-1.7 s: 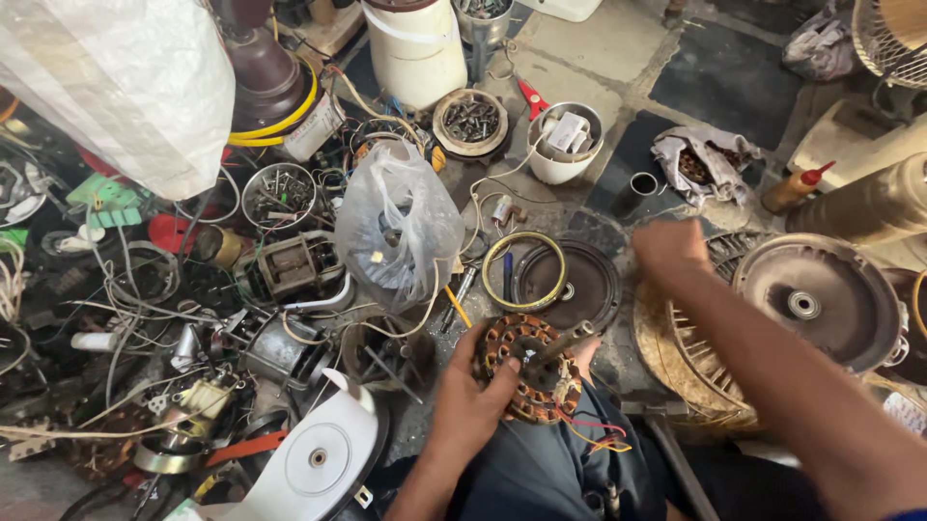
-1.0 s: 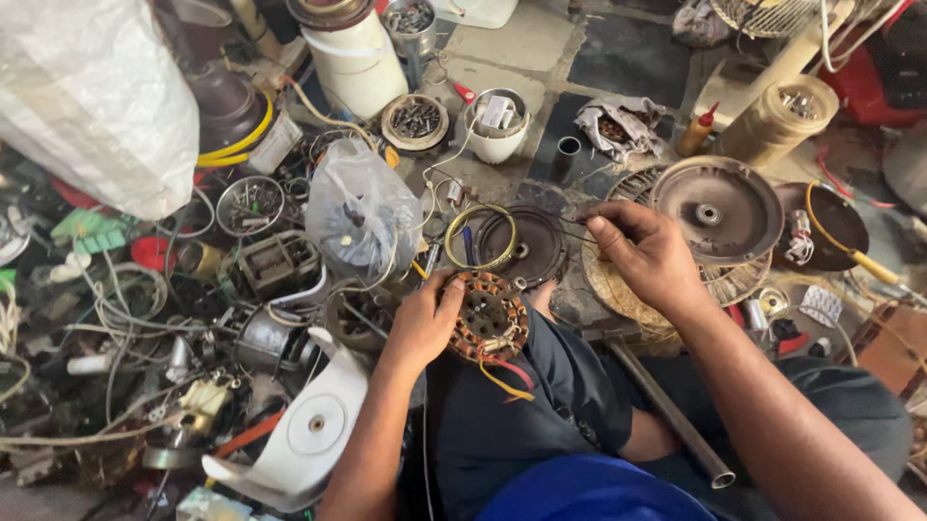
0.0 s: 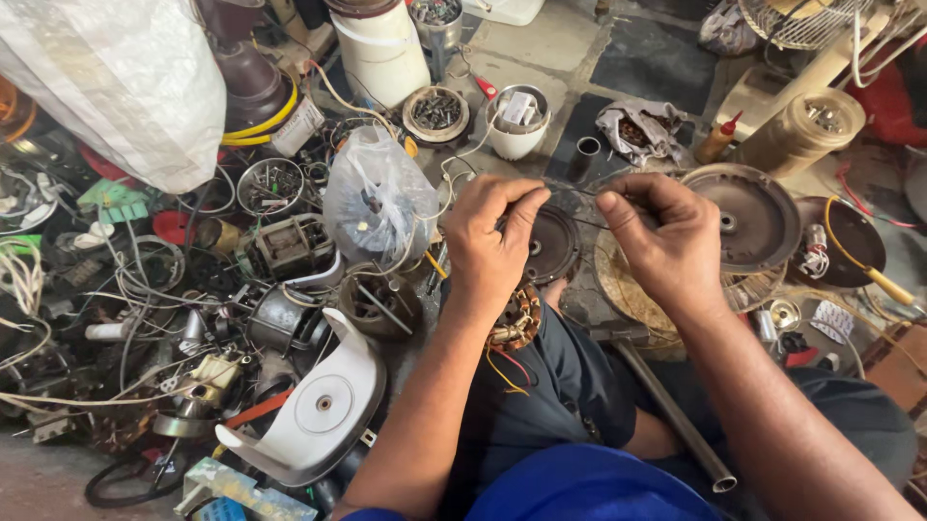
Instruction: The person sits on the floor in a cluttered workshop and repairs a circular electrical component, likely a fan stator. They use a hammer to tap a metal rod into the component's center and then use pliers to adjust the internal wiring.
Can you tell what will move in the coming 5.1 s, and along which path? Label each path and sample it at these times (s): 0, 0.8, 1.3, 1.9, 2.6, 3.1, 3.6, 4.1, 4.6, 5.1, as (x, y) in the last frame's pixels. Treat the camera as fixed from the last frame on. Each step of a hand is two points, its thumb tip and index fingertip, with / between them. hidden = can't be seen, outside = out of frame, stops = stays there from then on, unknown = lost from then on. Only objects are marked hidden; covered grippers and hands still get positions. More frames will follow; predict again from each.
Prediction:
copper-wound fan stator with shaft: (511, 317) (511, 317) (496, 304) (495, 302) (496, 303) (495, 301) (496, 300) (499, 296) (497, 295) (489, 300)
thin bent black wire: (574, 190) (551, 213) (583, 246) (566, 242) (529, 228) (554, 255) (555, 255) (569, 257) (581, 258) (576, 262)
left hand: (546, 189)/(536, 180) (512, 210)/(505, 207) (456, 293)/(450, 275) (458, 290)/(453, 271) (462, 290)/(458, 272) (468, 287)/(460, 271) (471, 287)/(461, 269) (476, 270)/(472, 261) (476, 270)/(471, 260) (494, 280)/(465, 266)
right hand: (603, 199)/(610, 193) (592, 217)/(601, 212) (617, 270)/(629, 269) (590, 277)/(598, 273) (545, 262)/(560, 252) (568, 255)/(571, 240) (562, 255)/(567, 244) (575, 247)/(577, 236) (577, 238)/(583, 229) (568, 242)/(577, 237)

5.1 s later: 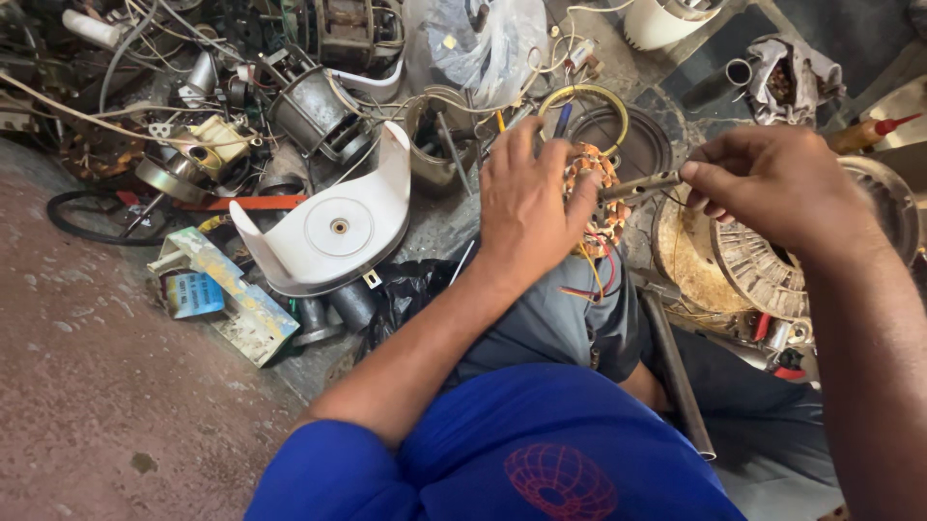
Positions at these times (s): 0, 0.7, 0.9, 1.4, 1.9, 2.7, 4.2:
copper-wound fan stator with shaft: (597, 200) (595, 205) (592, 204) (580, 202) (578, 204) (571, 197) (564, 201)
thin bent black wire: (681, 200) (674, 183) (674, 182) (674, 179) (670, 161) (599, 64) (580, 67)
left hand: (594, 178)/(567, 147) (605, 217)/(578, 197) (586, 219)/(579, 185) (574, 215)/(560, 207) (564, 214)/(549, 208) (558, 292)/(598, 275) (557, 225)/(544, 229)
right hand: (691, 173)/(696, 172) (681, 171)/(687, 154) (671, 182)/(681, 154) (651, 198)/(697, 133) (644, 194)/(665, 143) (580, 230)/(584, 222) (573, 245)/(583, 235)

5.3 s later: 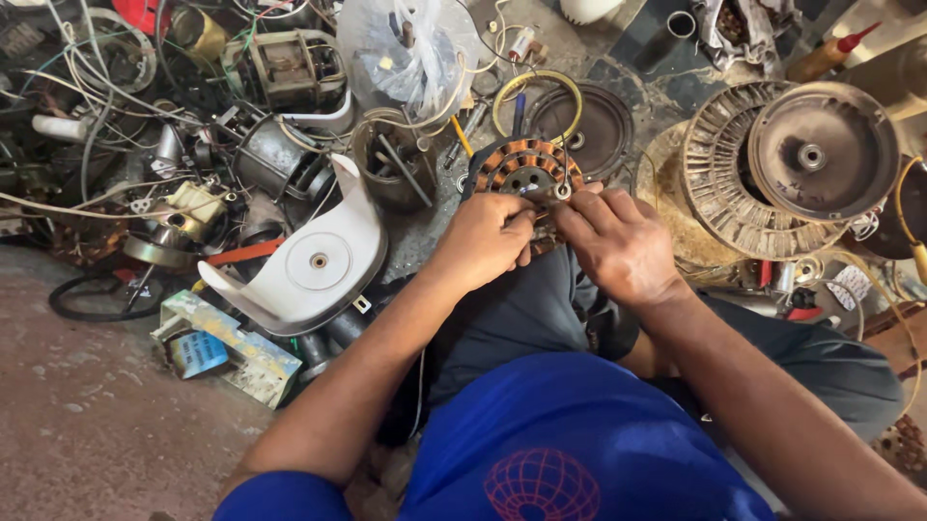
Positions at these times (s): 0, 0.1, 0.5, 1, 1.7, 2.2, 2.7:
left hand: (531, 214)/(536, 231) (532, 215)/(536, 232) (533, 214)/(538, 230) (533, 216)/(540, 227) (533, 217)/(539, 226) (512, 221)/(515, 212) (536, 221)/(518, 199)
right hand: (571, 227)/(562, 205) (561, 220)/(566, 206) (575, 206)/(580, 214) (557, 221)/(560, 215) (563, 219)/(567, 225) (558, 223)/(557, 185) (539, 172)/(539, 152)

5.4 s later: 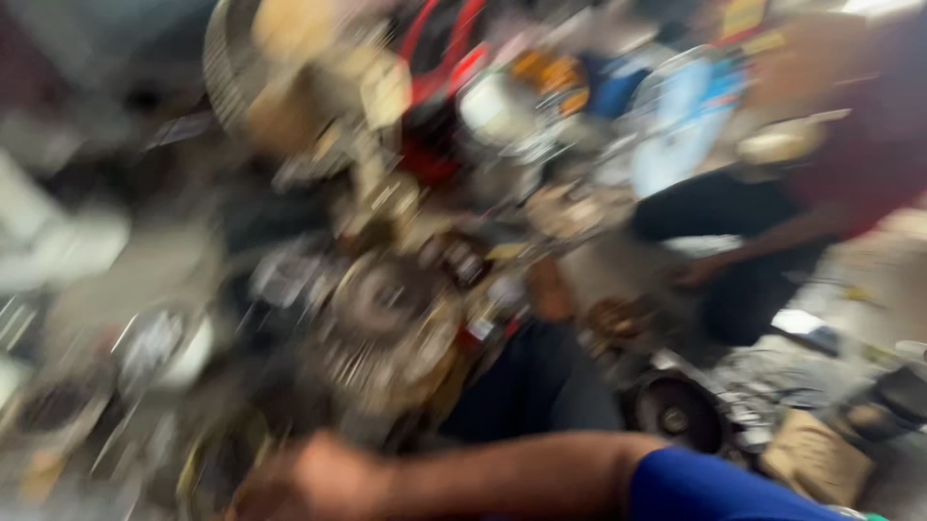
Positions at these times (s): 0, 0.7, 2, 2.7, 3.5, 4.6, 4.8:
thin bent black wire: hidden (165, 446) (158, 496) (164, 429) (150, 476) (251, 417) (253, 407)
left hand: (277, 482)/(271, 492) outside outside outside outside outside outside
right hand: (247, 518)/(225, 492) (274, 465)/(280, 459) (277, 489)/(272, 483) (272, 461)/(277, 450) (274, 492)/(273, 476) (276, 461)/(276, 452) (277, 457)/(281, 448)

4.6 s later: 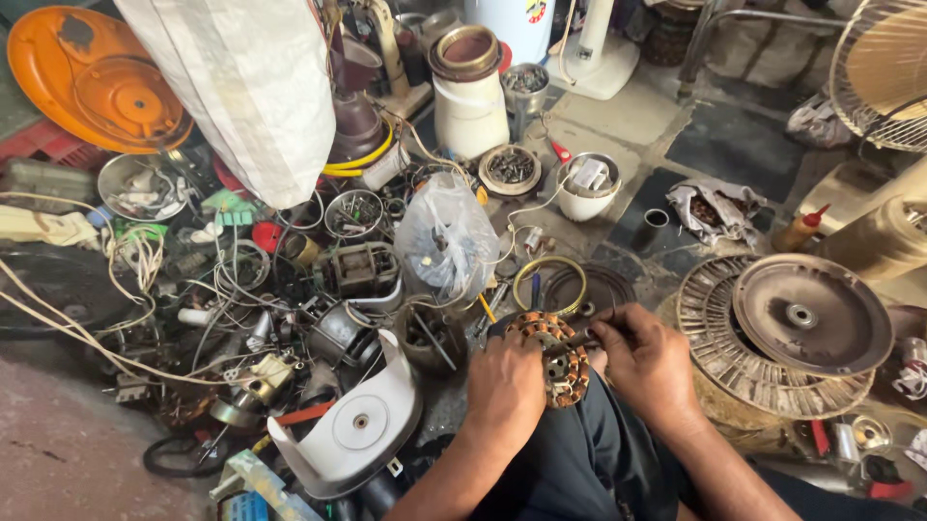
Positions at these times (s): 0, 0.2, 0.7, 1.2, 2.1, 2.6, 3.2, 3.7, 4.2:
thin bent black wire: (608, 282) (615, 277) (639, 269) (661, 270) (682, 249) (686, 215) (764, 235) (703, 256) (651, 275)
left hand: (529, 364)/(533, 352) (534, 360)/(536, 352) (528, 355)/(530, 352) (533, 352)/(536, 349) (530, 364)/(526, 346) (534, 359)/(527, 350) (532, 356)/(522, 352) (510, 351)/(510, 326) (552, 365)/(547, 345)
right hand: (598, 326)/(603, 321) (601, 324)/(606, 321) (619, 307)/(620, 309) (635, 291)/(638, 293) (656, 275)/(659, 279) (672, 258)/(677, 262) (830, 188)/(821, 198) (561, 374)/(571, 340) (551, 351)/(558, 344)

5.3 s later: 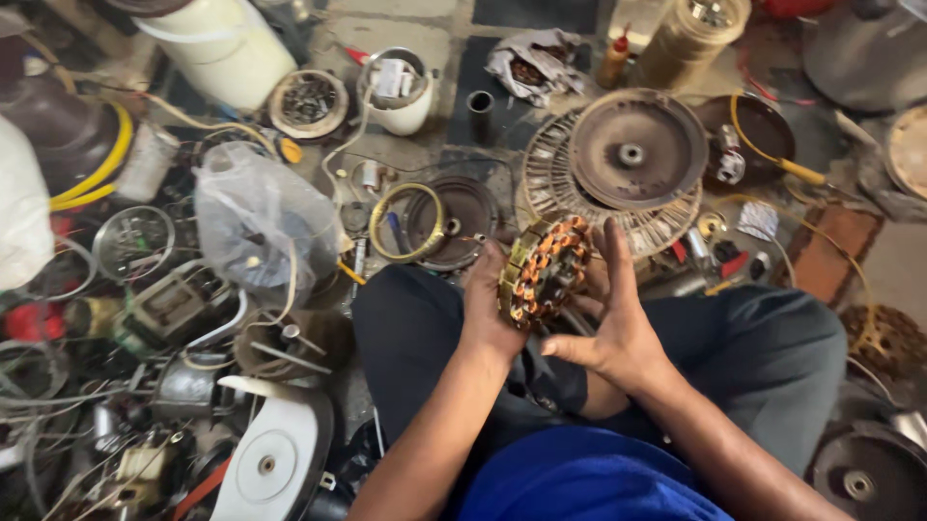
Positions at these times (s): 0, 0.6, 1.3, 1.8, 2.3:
copper-wound fan stator with shaft: (546, 271) (708, 288) (745, 311) (689, 292) (585, 280)
round red fan cover with brown inside: (452, 226) (452, 224) (439, 203) (458, 264) (486, 265)
left hand: (488, 241)/(512, 240) (503, 241)/(484, 224) (389, 184)/(394, 175) (509, 217)/(522, 230) (510, 227)/(549, 238)
right hand: (552, 351)/(616, 222) (735, 304)/(717, 263) (799, 332)/(754, 290) (673, 370)/(737, 224) (565, 356)/(616, 203)

